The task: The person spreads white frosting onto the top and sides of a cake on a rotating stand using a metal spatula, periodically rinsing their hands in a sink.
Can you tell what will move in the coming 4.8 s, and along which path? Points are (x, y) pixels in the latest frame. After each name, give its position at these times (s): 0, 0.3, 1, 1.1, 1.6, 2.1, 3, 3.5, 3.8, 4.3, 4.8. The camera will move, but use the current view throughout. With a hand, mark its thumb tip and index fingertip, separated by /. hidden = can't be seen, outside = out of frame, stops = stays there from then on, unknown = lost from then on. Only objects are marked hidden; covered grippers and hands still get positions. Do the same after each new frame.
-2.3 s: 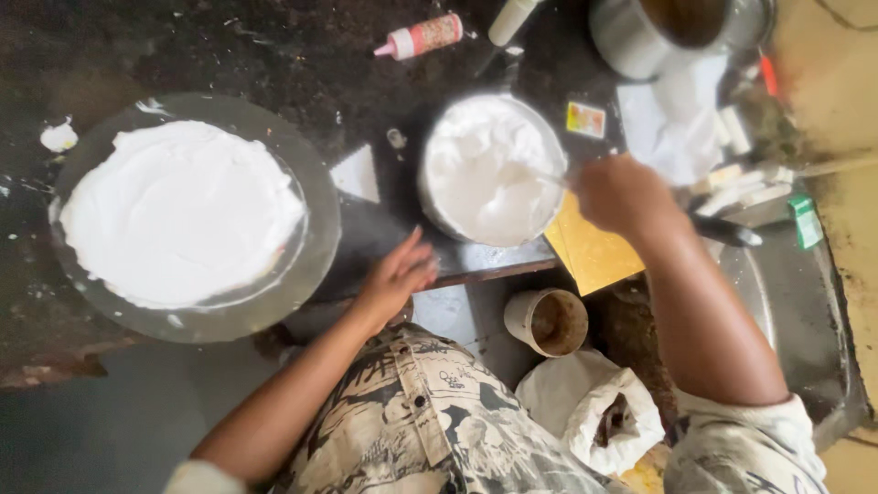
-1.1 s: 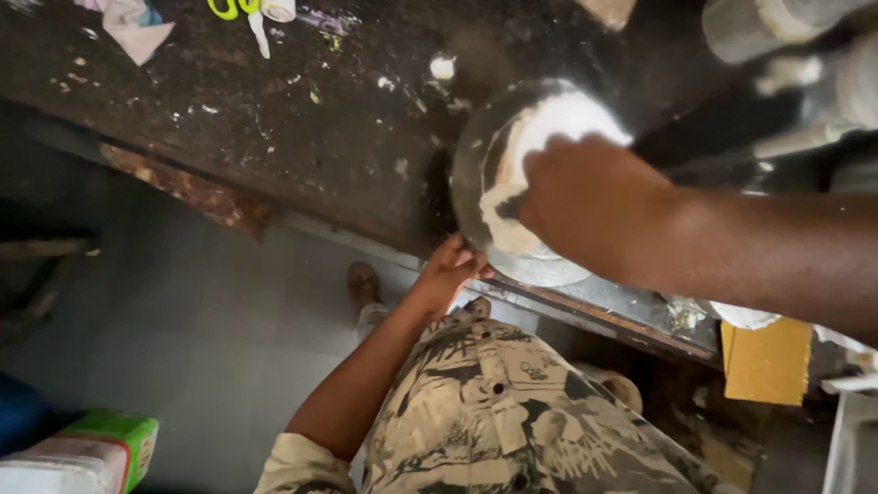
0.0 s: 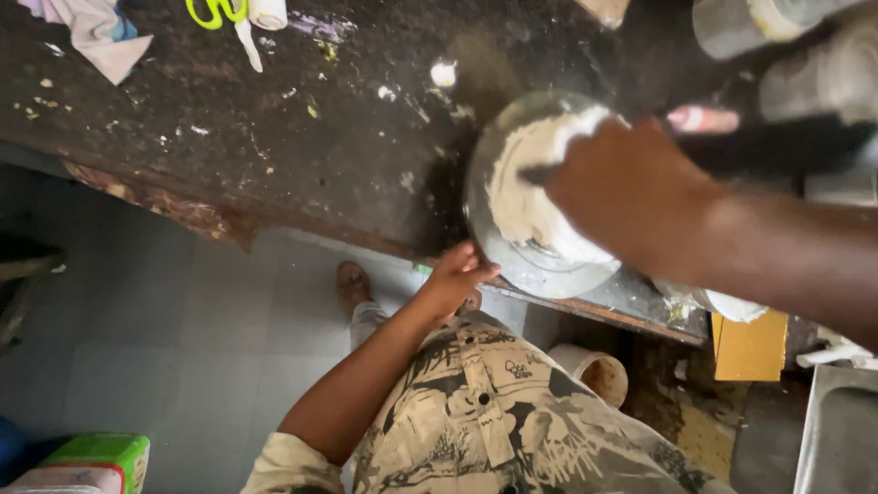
metal icing spatula with black handle: (658, 159) (673, 181) (778, 153) (821, 218) (759, 299) (751, 329) (670, 264) (664, 197) (667, 220) (681, 229) (676, 226)
white frosted cake: (560, 185) (570, 189) (578, 223) (578, 223) (578, 223) (578, 223) (597, 220) (586, 219) (581, 213) stops
round gray cake turntable: (556, 196) (560, 202) (554, 230) (554, 230) (554, 230) (554, 230) (579, 228) (574, 226) stops
left hand: (497, 266)/(500, 250) (498, 266)/(499, 249) (465, 275)/(446, 247) (484, 296)/(468, 275) (669, 323)/(644, 289) (511, 324)/(516, 313) (508, 288)/(511, 278) (515, 284)/(517, 266) (520, 287)/(517, 265) (509, 281)/(504, 256) (507, 283)/(504, 258)
right hand: (617, 235)/(537, 215) (614, 212)/(537, 184) (853, 196)/(847, 155) outside (763, 306)/(760, 319) (749, 311)/(733, 304) (711, 277)/(697, 258) (641, 237)/(562, 213) (624, 267)/(550, 253) (608, 263)/(548, 247) (620, 249)/(548, 229)

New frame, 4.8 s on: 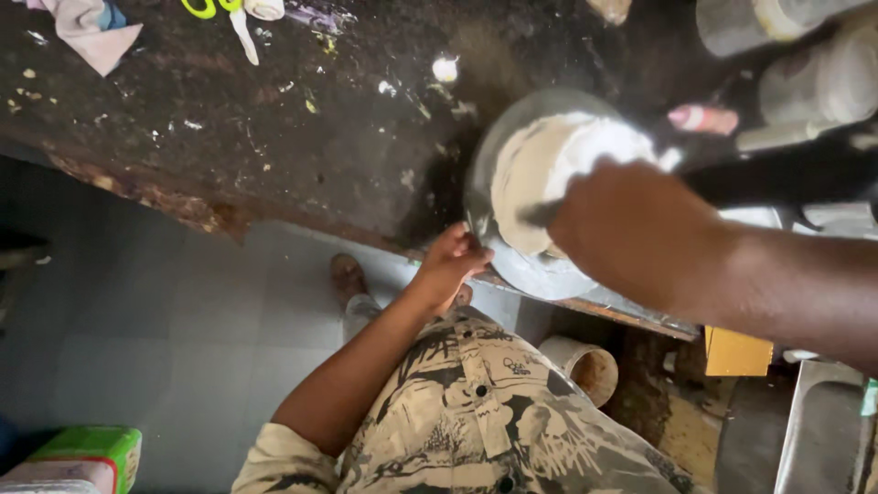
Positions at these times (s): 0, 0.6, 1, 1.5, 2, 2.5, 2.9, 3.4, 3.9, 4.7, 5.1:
metal icing spatula with black handle: (672, 192) (671, 150) (659, 154) (662, 115) (865, 325) (762, 332) (687, 313) (700, 244) (645, 198) (638, 186) (625, 191)
white frosted cake: (569, 185) (563, 188) (562, 186) (567, 181) (532, 217) (532, 217) (532, 217) (547, 209) (542, 188) (546, 200) (549, 199)
round gray cake turntable: (560, 195) (554, 195) (552, 194) (549, 189) (514, 220) (514, 220) (514, 220) (526, 213) (527, 195) (533, 204) (538, 204)
left hand: (493, 259)/(491, 234) (493, 265)/(492, 244) (488, 261)/(490, 241) (480, 258)/(484, 234) (593, 362)/(594, 326) (637, 327)/(622, 298) (391, 282)/(414, 276) (446, 269)/(451, 261) (463, 259)/(473, 250) (473, 274)/(478, 257) (472, 264)/(478, 251)
right hand: (612, 217)/(536, 196) (629, 205)/(540, 187) (616, 213)/(552, 193) (631, 186)/(601, 157) (820, 276)/(823, 274) (752, 316)/(734, 315) (703, 345)/(684, 332) (703, 258)/(695, 236) (578, 229)/(568, 217) (584, 228)/(550, 209) (586, 241)/(558, 225)

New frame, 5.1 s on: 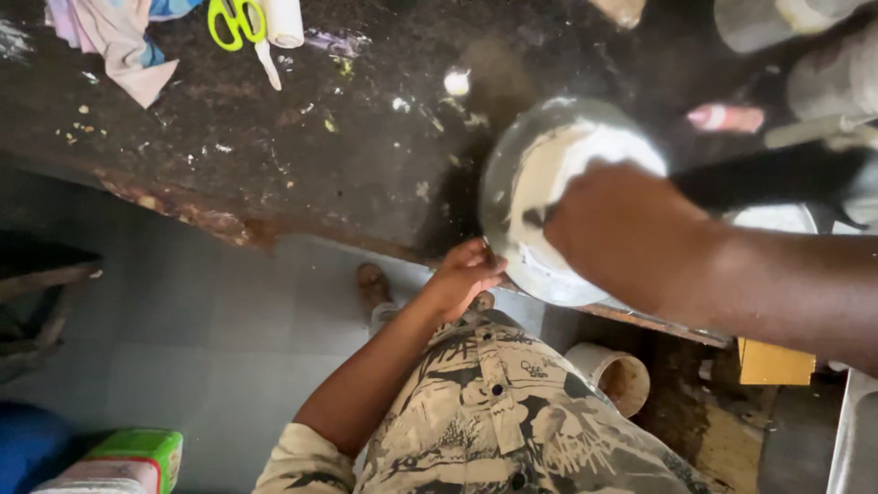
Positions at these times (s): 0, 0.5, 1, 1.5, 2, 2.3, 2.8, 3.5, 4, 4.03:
metal icing spatula with black handle: (672, 192) (669, 187) (666, 176) (669, 172) (662, 155) (663, 155) (664, 174) (662, 166) stops
white frosted cake: (583, 199) (574, 194) (570, 194) (566, 194) (569, 187) (568, 189) (564, 179) (556, 171) (554, 174) (554, 179)
round gray cake turntable: (571, 203) (564, 200) (559, 199) (557, 198) (556, 194) (556, 195) (553, 191) (544, 181) stops
left hand: (504, 263)/(508, 250) (500, 268)/(502, 243) (502, 270)/(499, 246) (502, 273)/(502, 251) (496, 267)/(498, 244) (498, 267)/(499, 247) (435, 196)/(462, 193) (410, 203)/(478, 210) (402, 196)/(465, 206) (405, 200)/(464, 213)
right hand: (634, 240)/(603, 225) (611, 232)/(560, 207) (626, 219)/(564, 182) (623, 223)/(579, 191) (628, 221)/(579, 197) (623, 226)/(565, 198) (610, 251)/(563, 234) (607, 243)/(564, 239) (609, 226)/(553, 223) (609, 224)/(549, 221)

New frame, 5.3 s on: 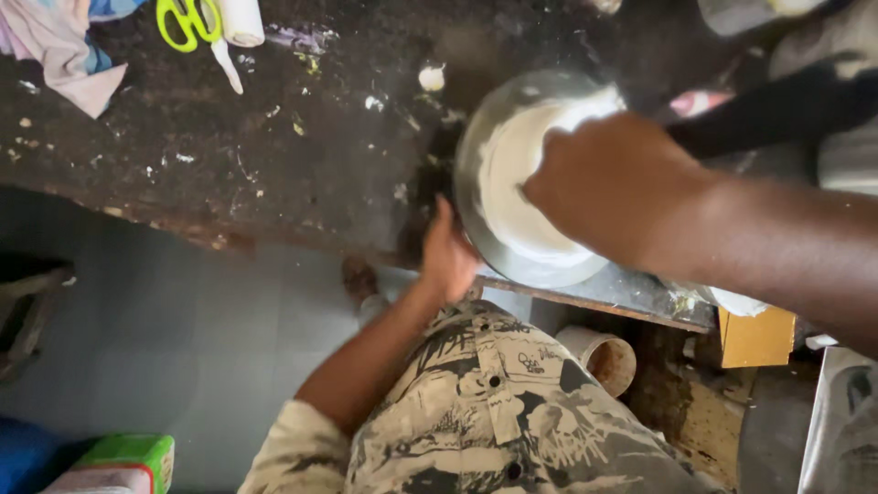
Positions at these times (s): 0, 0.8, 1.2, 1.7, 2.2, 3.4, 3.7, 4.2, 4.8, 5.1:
metal icing spatula with black handle: (672, 140) (620, 137) (666, 176) (801, 260) (745, 285) (616, 206) (629, 155) (632, 184) (619, 132) (634, 158)
white frosted cake: (556, 178) (562, 185) (547, 170) (477, 182) (432, 162) (540, 169) (538, 180) (543, 186) stops
round gray cake turntable: (546, 181) (547, 190) (533, 172) (464, 185) (429, 172) (526, 176) (527, 186) (531, 191) stops
left hand: (423, 193)/(475, 192) (490, 266)/(490, 252) (499, 270)/(500, 269) (421, 277)/(420, 269) (377, 259)/(371, 252) (462, 246)/(468, 238) (464, 247)/(471, 241) (460, 237)/(469, 235) (473, 247)/(478, 237) (468, 242)/(474, 229)
right hand: (606, 199)/(569, 192) (639, 153)/(661, 150) (597, 232)/(616, 234) (837, 291)/(807, 272) (739, 269)/(731, 258) (613, 234)/(582, 199) (570, 192)/(570, 182) (569, 196)/(551, 188) (564, 180)/(529, 167) (565, 191)/(545, 182)

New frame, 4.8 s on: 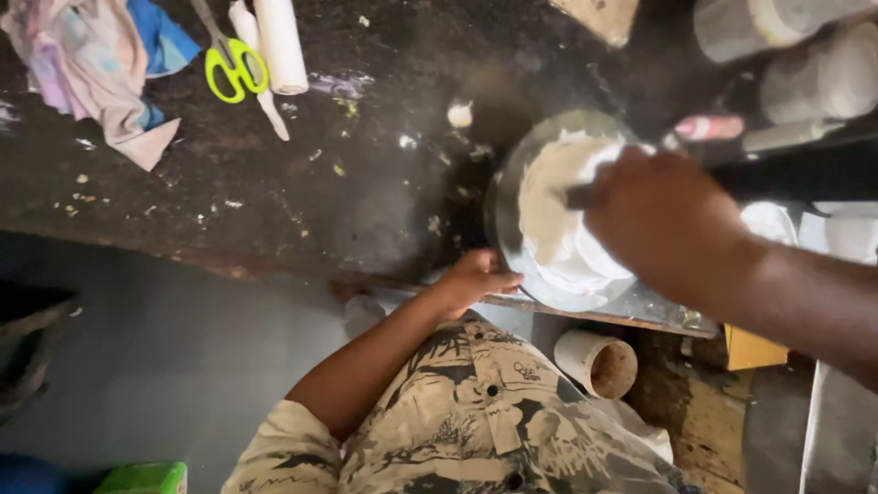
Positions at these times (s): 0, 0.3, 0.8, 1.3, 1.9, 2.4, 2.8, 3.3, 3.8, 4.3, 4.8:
metal icing spatula with black handle: (707, 185) (722, 212) (714, 229) (707, 223) (717, 189) (703, 222) (703, 216) (706, 219) (707, 219) (708, 264) (656, 335)
white frosted cake: (587, 209) (593, 212) (579, 209) (585, 208) (581, 208) (579, 211) (582, 202) (575, 211) (575, 206) (571, 204) (516, 160)
round gray cake turntable: (576, 211) (577, 217) (566, 215) (571, 216) (568, 212) (564, 216) (568, 210) (563, 215) (560, 210) (556, 210) (502, 167)
left hand: (518, 271)/(520, 259) (513, 265)/(516, 251) (499, 271)/(502, 249) (501, 272)/(504, 253) (500, 279)/(501, 265) (462, 188)/(482, 183) (427, 185)/(498, 199) (421, 183)/(471, 216) (419, 187)/(482, 210) (471, 217)/(477, 214) (425, 165)/(419, 158)
right hand: (645, 229)/(602, 210) (645, 240)/(619, 227) (644, 241)/(614, 228) (646, 246)/(611, 226) (637, 235)/(585, 208) (634, 269)/(592, 249) (656, 274)/(617, 258) (646, 274)/(619, 262) (650, 290)/(617, 265) (748, 304)/(726, 281) (647, 339)/(664, 337)

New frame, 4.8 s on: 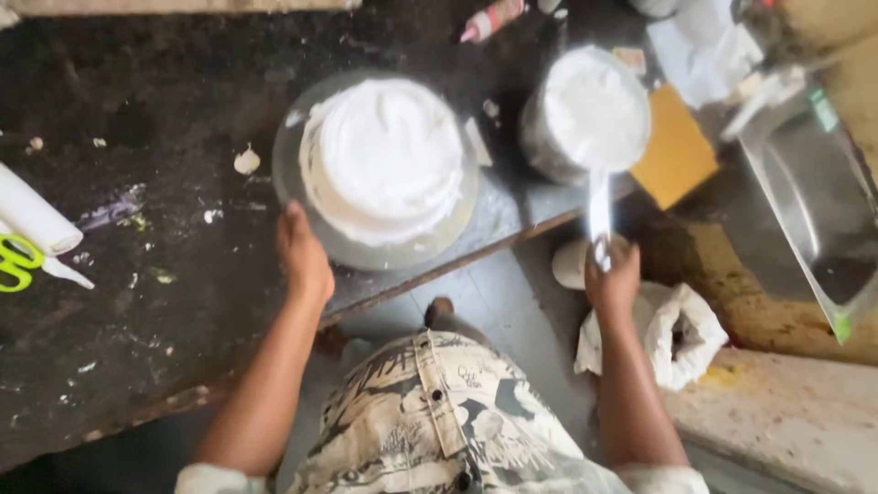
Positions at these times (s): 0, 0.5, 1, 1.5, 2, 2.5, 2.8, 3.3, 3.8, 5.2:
metal icing spatula with black handle: (601, 240) (537, 249) (414, 139) (417, 188) (560, 221) (524, 192) (478, 186) (448, 209) (429, 216) (500, 104)
white frosted cake: (384, 158) (311, 121) (291, 135) (274, 130) (278, 132) (342, 150) (356, 153) (368, 137) (359, 138) (385, 150)
round gray cake turntable: (376, 170) (308, 129) (287, 146) (272, 149) (280, 147) (339, 168) (346, 171) (355, 155) (348, 156) (374, 165)
left hand: (291, 209)/(296, 203) (200, 147)/(209, 146) (241, 181)/(251, 176) (259, 241)/(269, 230) (201, 216)/(219, 209) (232, 188)/(238, 183) (242, 181)/(254, 177) (281, 205)/(282, 195) (278, 209)/(273, 198) (283, 244)/(334, 217)
right hand: (595, 248)/(609, 238) (538, 242)/(539, 227) (416, 153)/(406, 116) (408, 188)/(405, 153) (550, 236)/(559, 210) (517, 206)/(517, 186) (478, 196)/(475, 174) (436, 210)/(438, 178) (422, 221)/(424, 187) (533, 126)/(512, 99)

